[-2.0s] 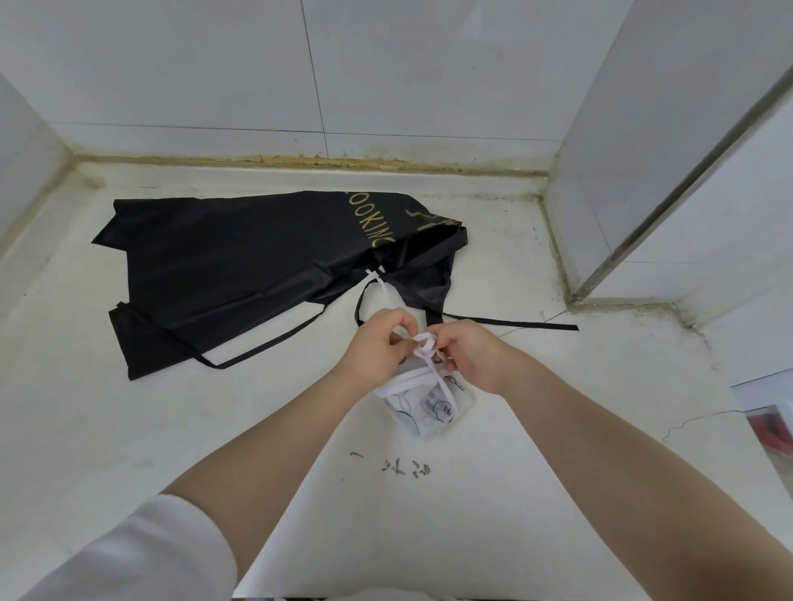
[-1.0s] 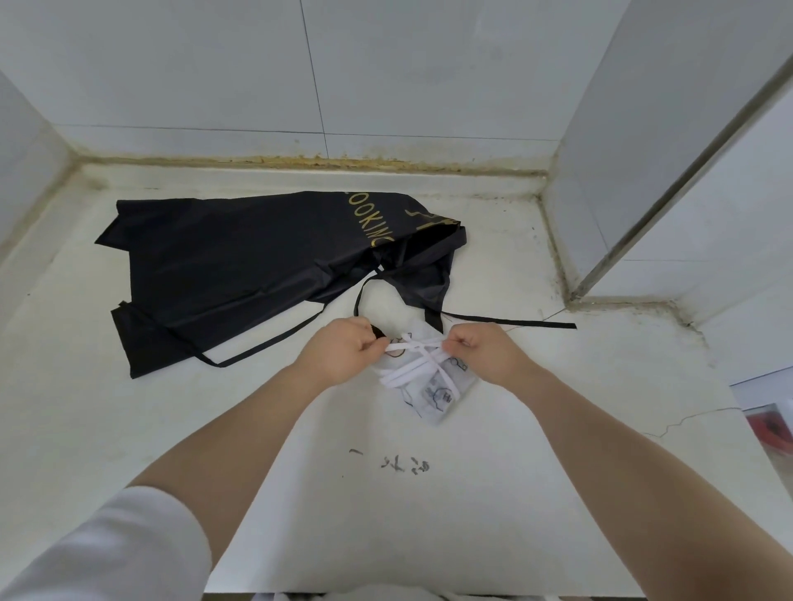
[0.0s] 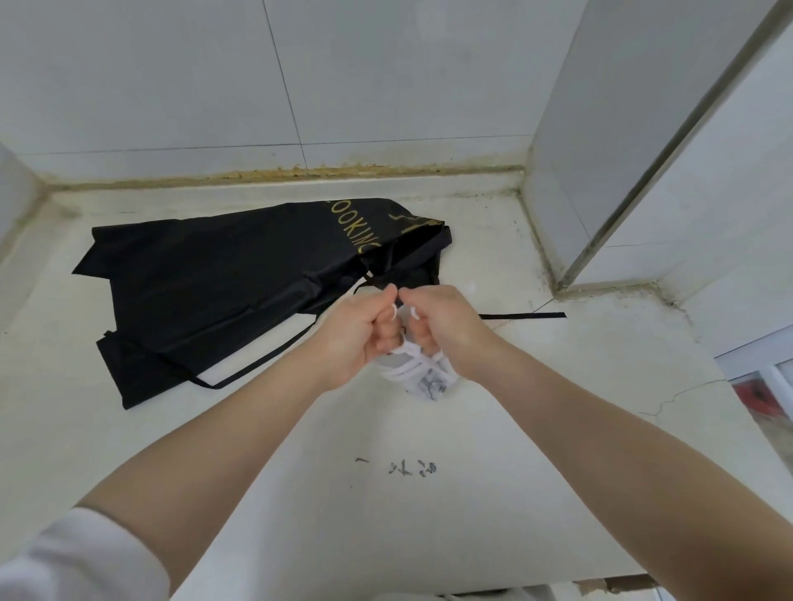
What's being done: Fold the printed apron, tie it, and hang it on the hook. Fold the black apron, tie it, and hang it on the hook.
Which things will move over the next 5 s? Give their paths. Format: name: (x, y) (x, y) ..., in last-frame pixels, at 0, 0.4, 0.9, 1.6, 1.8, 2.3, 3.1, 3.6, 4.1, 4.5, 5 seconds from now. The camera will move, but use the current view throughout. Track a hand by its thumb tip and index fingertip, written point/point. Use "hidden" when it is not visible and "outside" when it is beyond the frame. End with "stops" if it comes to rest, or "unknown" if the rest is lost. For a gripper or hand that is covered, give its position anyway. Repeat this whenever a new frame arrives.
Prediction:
white printed apron: (419, 368) (394, 383) (384, 412) (370, 425) (386, 425) (645, 413) hidden hidden hidden hidden hidden
left hand: (395, 288)/(373, 320) (371, 292)/(348, 325) (386, 319)/(347, 363) (392, 314)/(378, 352) (412, 307)/(402, 339) (672, 312)/(639, 242) unknown
right hand: (405, 299)/(426, 311) (398, 291)/(418, 300) (391, 303)/(408, 326) (394, 336)/(380, 295) (412, 334)/(394, 331) (707, 254)/(691, 240) unknown

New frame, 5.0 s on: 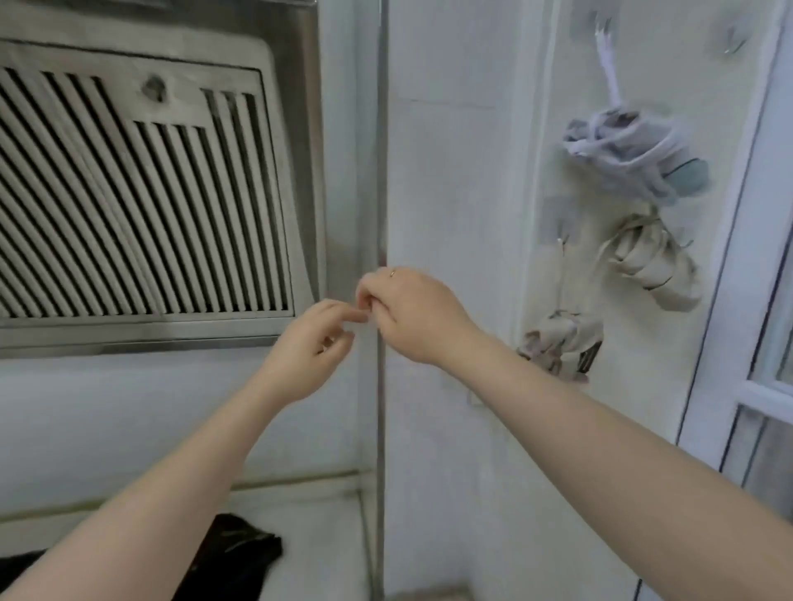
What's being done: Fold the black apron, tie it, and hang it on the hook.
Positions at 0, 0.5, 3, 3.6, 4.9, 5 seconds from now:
black apron with gold lettering: (229, 555) (229, 555) outside outside outside outside
left hand: (350, 335)/(366, 323) (30, 575)/(53, 578) outside outside (16, 573)/(19, 543) (14, 597)/(38, 556)
right hand: (374, 297)/(359, 301) (139, 567)/(140, 592) outside outside (130, 524)/(151, 473) (123, 566)/(133, 514)

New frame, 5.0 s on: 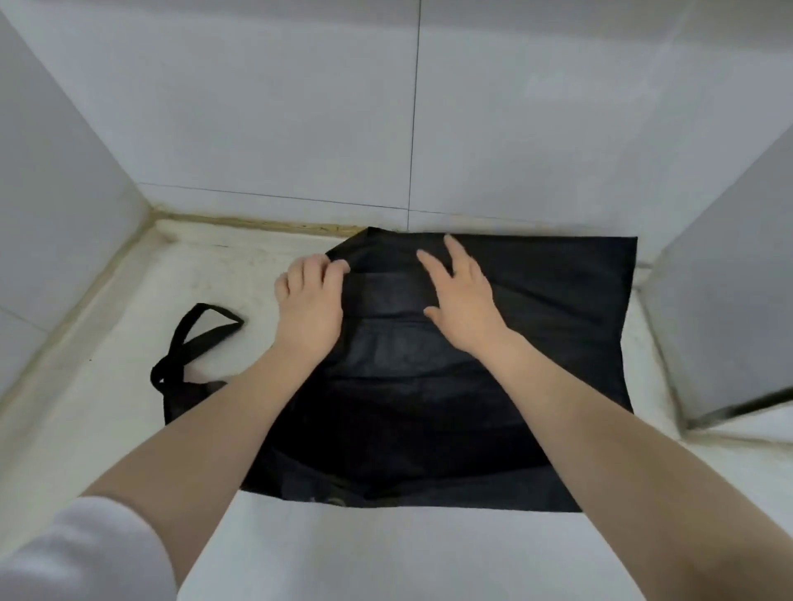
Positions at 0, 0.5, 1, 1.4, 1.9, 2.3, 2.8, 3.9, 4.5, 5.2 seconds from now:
black apron with gold lettering: (428, 378) (427, 384) (437, 453) (400, 482) (453, 407) (466, 379) (443, 411) (456, 428) (465, 429) (436, 443)
left hand: (327, 304)/(337, 271) (376, 416)/(368, 376) (379, 513)/(353, 547) (351, 468)/(343, 458) (357, 431)/(337, 421) (308, 418)/(332, 414) (296, 451)/(329, 406) (225, 474)/(244, 463) (352, 377)/(368, 380) (353, 347)/(330, 358)
right hand: (423, 304)/(422, 250) (470, 413)/(462, 379) (537, 558)/(545, 573) (397, 542)/(417, 462) (493, 464)/(472, 393) (480, 393)/(502, 352) (436, 472)/(446, 493) (366, 412)/(381, 411) (367, 391)/(353, 345) (402, 396)/(387, 341)

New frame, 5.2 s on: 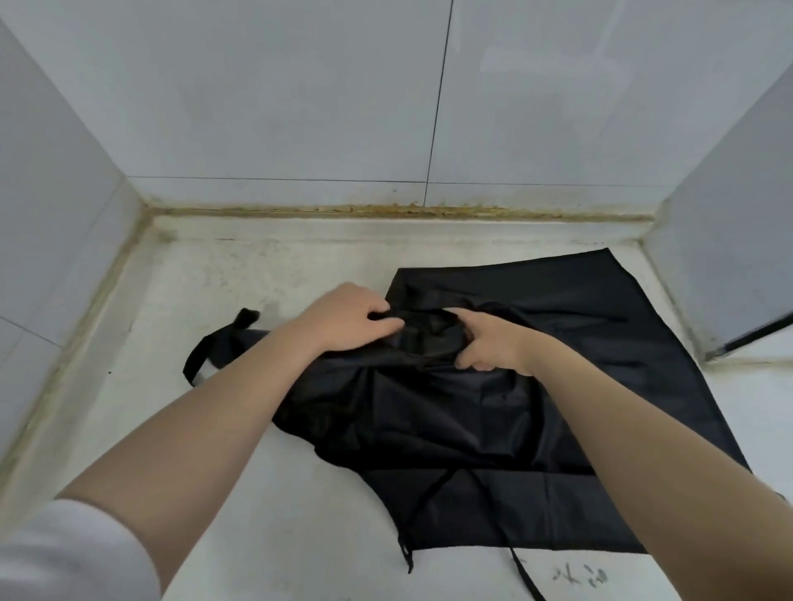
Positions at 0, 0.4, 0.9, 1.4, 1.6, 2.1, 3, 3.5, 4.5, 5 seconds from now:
black apron with gold lettering: (496, 403) (448, 397) (447, 386) (461, 378) (451, 383) (443, 398) (452, 377) (461, 378) (468, 371) (461, 383)
left hand: (406, 320)/(380, 335) (313, 314)/(325, 260) (398, 355)/(368, 306) (448, 451)/(456, 456) (409, 478)/(444, 468) (429, 499)/(431, 473) (433, 446)/(446, 424) (468, 493)/(461, 407) (432, 315)/(417, 309) (430, 313)/(416, 318)
right hand: (456, 363)/(428, 313) (440, 358)/(430, 315) (471, 361)/(485, 319) (476, 445)/(480, 424) (471, 498)/(466, 472) (517, 364)/(510, 322) (547, 432)/(544, 374) (545, 439)/(548, 393) (484, 250)/(483, 232) (481, 280)/(490, 268)

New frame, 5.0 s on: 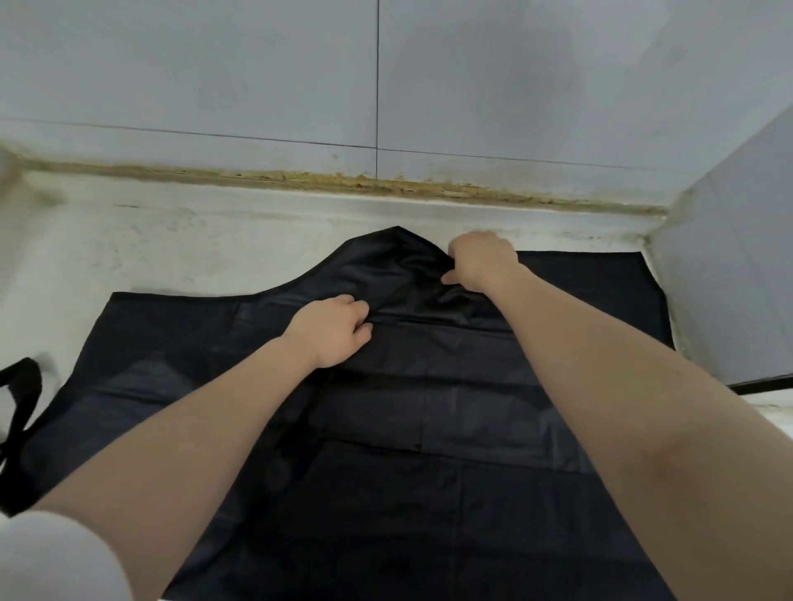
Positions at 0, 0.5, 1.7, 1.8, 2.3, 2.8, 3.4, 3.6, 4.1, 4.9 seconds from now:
black apron with gold lettering: (396, 415) (388, 528) (328, 471) (326, 456) (306, 472) (306, 472) (320, 508) (325, 495) (293, 505) (349, 482)
left hand: (374, 317)/(356, 323) (308, 354)/(309, 367) (358, 394)/(336, 312) (348, 370)/(329, 307) (246, 316)/(228, 271) (164, 332)/(125, 299) (178, 339)/(206, 333) (147, 352)/(172, 342) (125, 331)/(110, 365) (270, 444)/(251, 354)
right hand: (443, 278)/(458, 262) (450, 334)/(438, 314) (414, 214)/(403, 208) (375, 274)/(394, 256) (315, 372)/(319, 316) (359, 386)/(357, 330) (222, 338)/(225, 289) (168, 400)/(199, 347) (176, 256)/(181, 260) (342, 401)/(349, 352)

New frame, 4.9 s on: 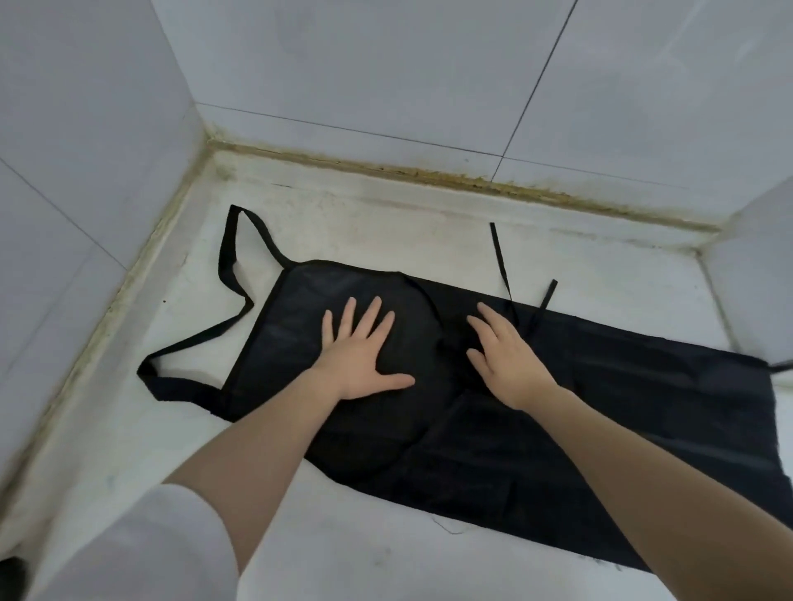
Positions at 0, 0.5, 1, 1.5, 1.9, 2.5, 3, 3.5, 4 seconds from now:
black apron with gold lettering: (471, 415) (479, 411) (488, 412) (489, 413) (493, 416) (493, 416) (490, 413) (492, 393) (494, 366)
left hand: (411, 378)/(389, 308) (481, 405)/(476, 340) (481, 418)/(462, 331) (458, 415)/(453, 362) (470, 406)/(458, 351) (479, 524)/(480, 440) (469, 529)/(480, 443) (410, 428)/(425, 434) (499, 430)/(500, 384)
right hand: (469, 349)/(471, 313) (494, 388)/(486, 354) (519, 300)/(533, 311) (501, 369)/(502, 338) (526, 391)/(530, 382) (572, 497)/(587, 450) (541, 544)/(501, 470) (531, 458)/(525, 448) (520, 424)/(524, 418)

